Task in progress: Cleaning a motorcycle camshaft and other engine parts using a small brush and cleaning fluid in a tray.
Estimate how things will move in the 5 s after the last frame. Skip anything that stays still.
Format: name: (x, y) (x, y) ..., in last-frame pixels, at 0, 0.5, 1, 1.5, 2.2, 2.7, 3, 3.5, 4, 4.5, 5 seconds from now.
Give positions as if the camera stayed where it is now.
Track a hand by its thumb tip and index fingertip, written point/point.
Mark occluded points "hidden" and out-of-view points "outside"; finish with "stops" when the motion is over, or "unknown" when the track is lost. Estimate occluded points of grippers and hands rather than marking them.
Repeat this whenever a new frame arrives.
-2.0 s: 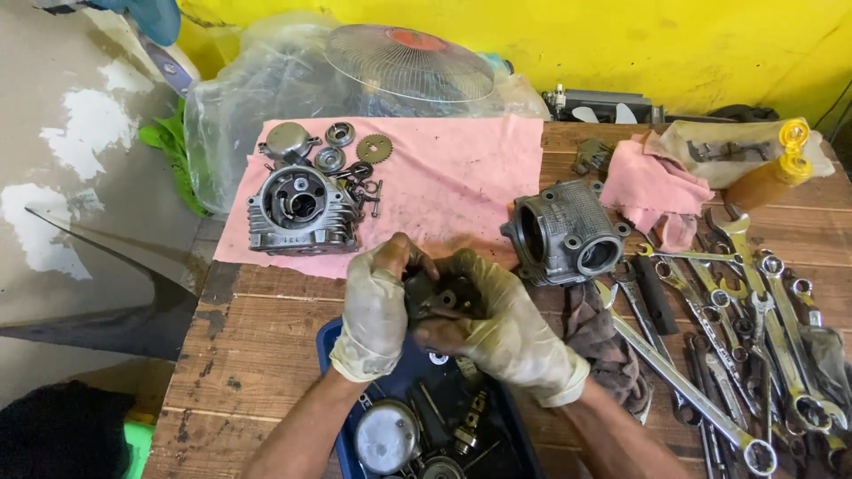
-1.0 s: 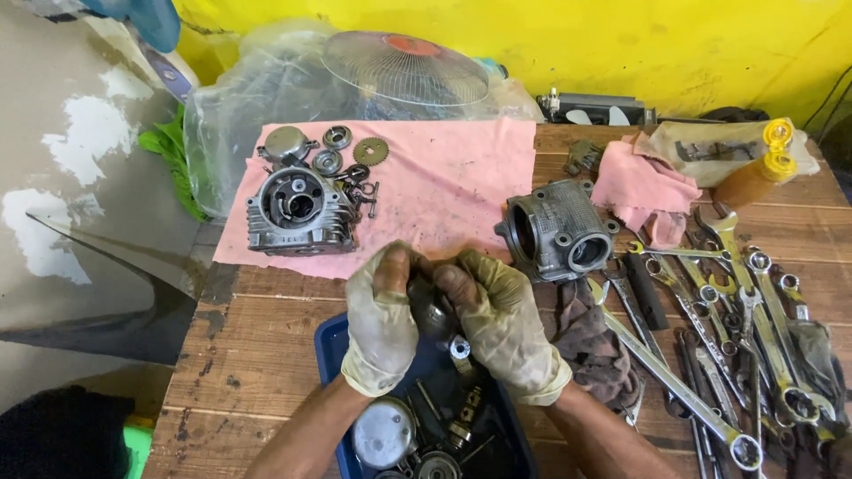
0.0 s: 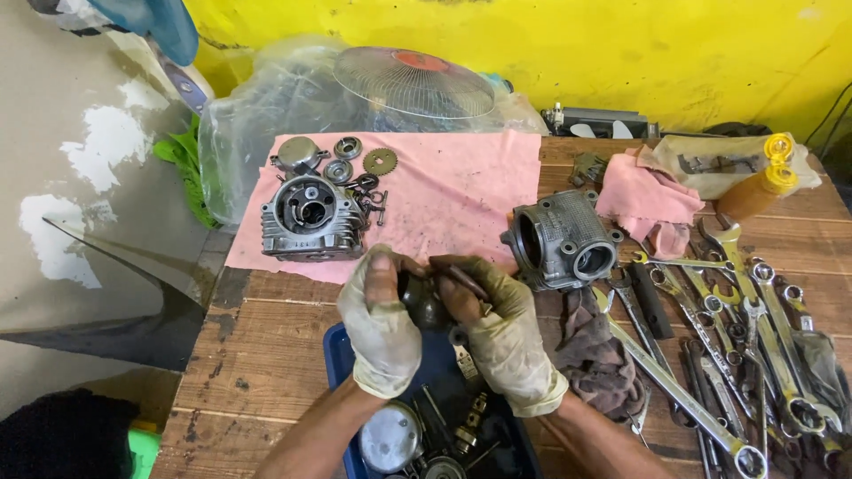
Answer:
small grey metal engine cover: (425, 301) (424, 304) (433, 308) (421, 309) (433, 320) (427, 317) (436, 328) (448, 325) (453, 321) (423, 318) (430, 327)
small dark piece of sandpaper: (465, 281) (464, 282) (475, 264) (455, 289) (460, 279) (474, 294) (464, 297) (469, 286) (486, 269) (459, 291) (456, 299)
left hand: (380, 256)/(412, 273) (383, 250)/(419, 270) (405, 264)/(414, 283) (387, 275)/(396, 294) (403, 274)/(406, 299) (384, 284)/(387, 313) (401, 301)/(419, 301) (411, 307)/(427, 311) (422, 293)/(423, 308) (373, 299)/(392, 304) (389, 296)/(410, 299)
right hand: (443, 282)/(431, 264) (415, 287)/(426, 273) (464, 270)/(423, 269) (441, 305)/(425, 269) (439, 290)/(417, 275) (452, 304)/(470, 297) (439, 300)/(430, 282) (448, 288)/(446, 292) (476, 270)/(455, 273) (440, 301)/(457, 258) (438, 311)/(427, 286)

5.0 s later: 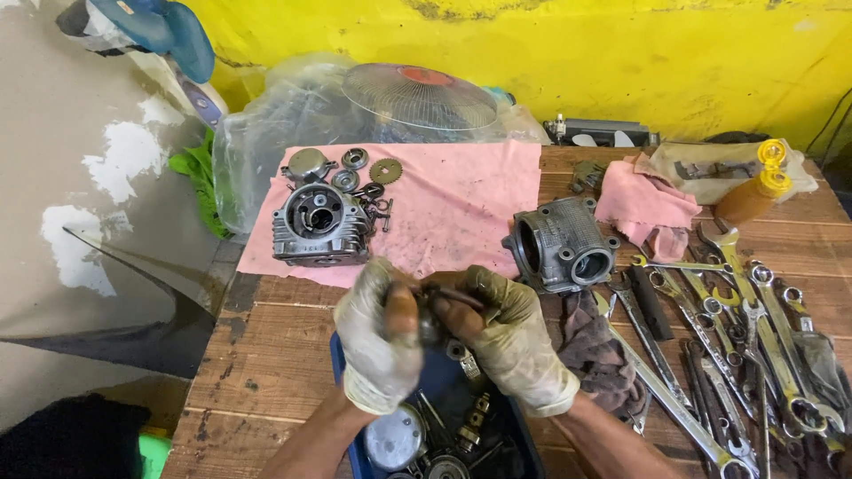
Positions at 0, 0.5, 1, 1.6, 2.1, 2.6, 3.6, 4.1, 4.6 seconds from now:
small grey metal engine cover: (431, 322) (435, 326) (427, 315) (422, 315) (414, 306) (438, 321) (440, 327) (443, 322) (449, 336)
small dark piece of sandpaper: (457, 295) (461, 291) (453, 294) (455, 287) (451, 302) (461, 288) (463, 290) (473, 288) (470, 290)
left hand: (393, 291)/(413, 295) (407, 288)/(427, 289) (399, 291)/(417, 282) (387, 301)/(409, 288) (368, 277)/(391, 285) (410, 293)/(422, 298) (410, 298)/(403, 331) (409, 310)/(422, 303) (408, 310)/(419, 312)
right hand: (439, 306)/(429, 284) (440, 300)/(435, 289) (437, 305)/(434, 282) (456, 310)/(456, 283) (428, 310)/(416, 269) (447, 298)/(439, 287) (445, 298)/(433, 280) (473, 267)/(443, 272) (456, 302)/(453, 281)

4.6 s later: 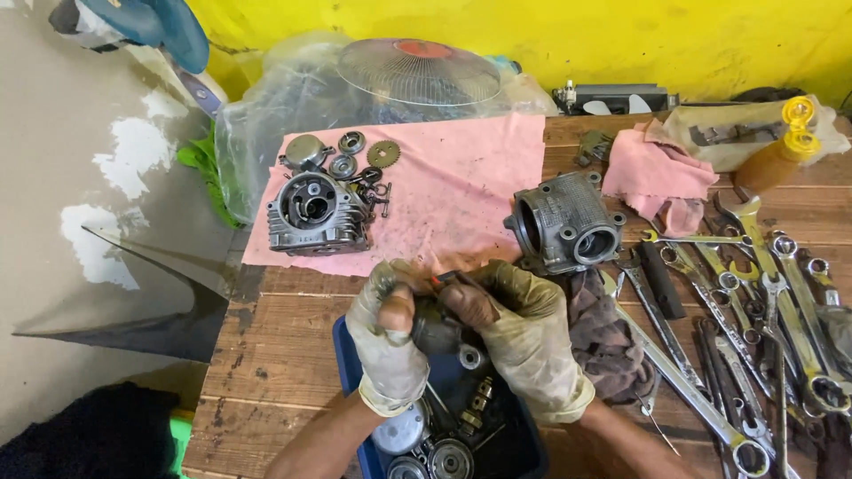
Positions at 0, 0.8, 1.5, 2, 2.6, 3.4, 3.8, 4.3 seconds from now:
small grey metal engine cover: (438, 327) (416, 310) (362, 343) (362, 358) (439, 331) (507, 295) (520, 267) (543, 336)
small dark piece of sandpaper: (459, 279) hidden hidden hidden hidden hidden hidden (569, 333)
blue plastic tray: (439, 397) (439, 397) (439, 397) (450, 388) (501, 372) (499, 382) stops
left hand: (391, 303)/(408, 304) (419, 262)/(418, 274) (336, 316)/(351, 323) (335, 350)/(337, 374) (413, 312)/(422, 322) (494, 252)/(509, 253) (510, 227)/(514, 250) (526, 300)/(535, 310)
right hand: (444, 292)/(443, 271) (423, 362)/(421, 351) (421, 362)/(425, 355) (485, 354)/(489, 310) (550, 343)/(553, 325) (501, 369)/(503, 361) (543, 331)/(545, 329) (562, 329)/(551, 316)

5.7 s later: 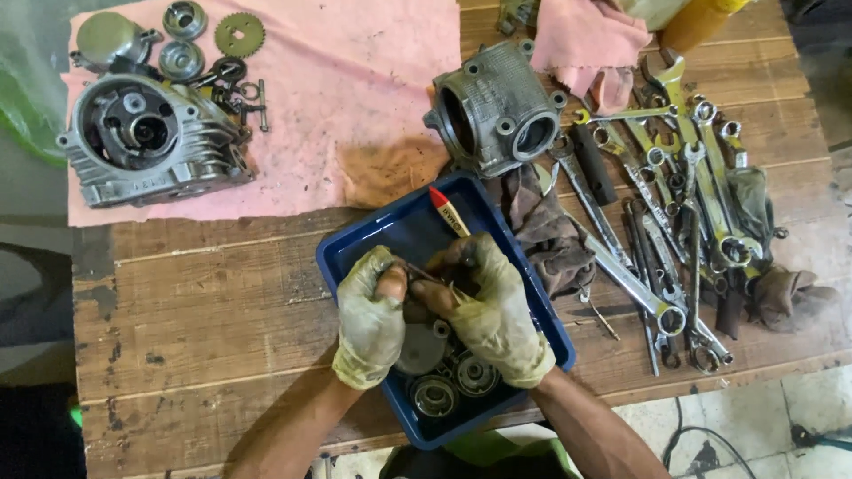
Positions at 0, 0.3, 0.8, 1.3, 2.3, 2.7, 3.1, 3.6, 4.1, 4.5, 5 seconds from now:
small grey metal engine cover: (415, 301) (424, 311) (422, 298) (413, 245) (423, 293) (450, 317) (439, 327) (439, 302) (445, 307) (427, 277) (429, 307)
small dark piece of sandpaper: (425, 274) (433, 277) hidden hidden (460, 257) (464, 252) (438, 273) (446, 280) (449, 256) (448, 264) (446, 274)
left hand: (400, 264)/(407, 277) (406, 271)/(413, 293) (402, 258)/(412, 272) (402, 242)/(389, 219) (388, 282)/(403, 282) (441, 327)/(442, 314) (435, 322)/(434, 317) (421, 305)/(430, 298) (432, 319)/(437, 310) (417, 256)/(418, 237) (406, 264)/(415, 268)
right hand: (421, 291)/(433, 277) (419, 281)/(430, 277) (445, 267)/(449, 265) (477, 280)/(458, 275) (453, 267)/(451, 271) (469, 264)/(467, 264) (441, 277)/(436, 278) (440, 279)/(433, 274) (431, 270)/(429, 271) (458, 250)/(448, 269) (435, 279)/(434, 267)

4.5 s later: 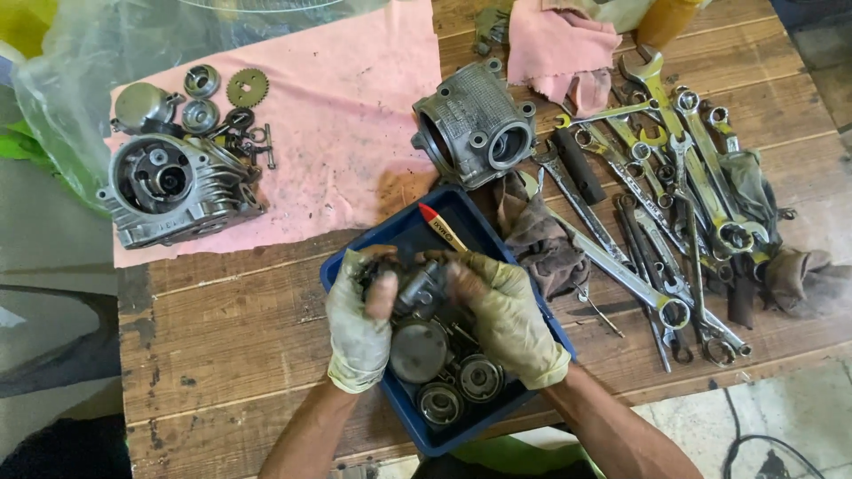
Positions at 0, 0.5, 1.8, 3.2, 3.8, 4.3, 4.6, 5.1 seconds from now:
small grey metal engine cover: (410, 286) (420, 315) (422, 340) (383, 299) (410, 301) (408, 305) stops
small dark piece of sandpaper: (433, 273) (435, 283) (417, 296) (391, 284) (412, 280) (412, 289) hidden hidden
left hand: (401, 268)/(403, 250) (395, 276)/(407, 279) (406, 310)/(411, 308) (350, 263)/(367, 272) (376, 263)/(390, 268) (369, 268)/(382, 271) (371, 266)/(389, 272) (370, 275)/(385, 274)
right hand: (434, 258)/(427, 277) (423, 288)/(424, 278) (423, 291)/(423, 296) (392, 301)/(386, 258) (414, 264)/(414, 270) (429, 286)/(413, 271) (432, 299)/(415, 272) (426, 289)/(413, 264)

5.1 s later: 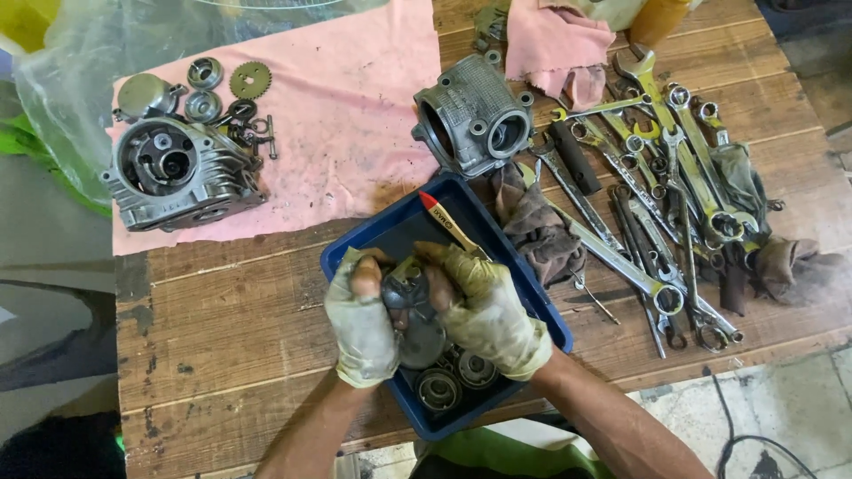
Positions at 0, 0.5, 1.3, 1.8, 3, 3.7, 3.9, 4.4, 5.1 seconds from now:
small grey metal engine cover: (405, 289) (411, 280) (398, 277) (414, 282) (413, 289) (411, 286) (408, 287) (406, 288) (421, 298)
small dark piece of sandpaper: hidden hidden (415, 251) (437, 249) (415, 286) hidden hidden hidden hidden
left hand: (371, 260)/(386, 259) (359, 256)/(382, 257) (364, 247)/(383, 255) (377, 252)/(398, 260) (386, 244)/(401, 260) (385, 249)/(398, 263) (384, 252)/(400, 265) (377, 243)/(399, 281) (379, 256)/(397, 266)
right hand: (426, 268)/(414, 244) (452, 225)/(449, 215) (403, 244)/(406, 235) (441, 220)/(435, 227) (390, 303)/(394, 267) (423, 270)/(420, 255) (411, 268)/(395, 252) (410, 272)/(414, 253) (425, 236)/(419, 239)

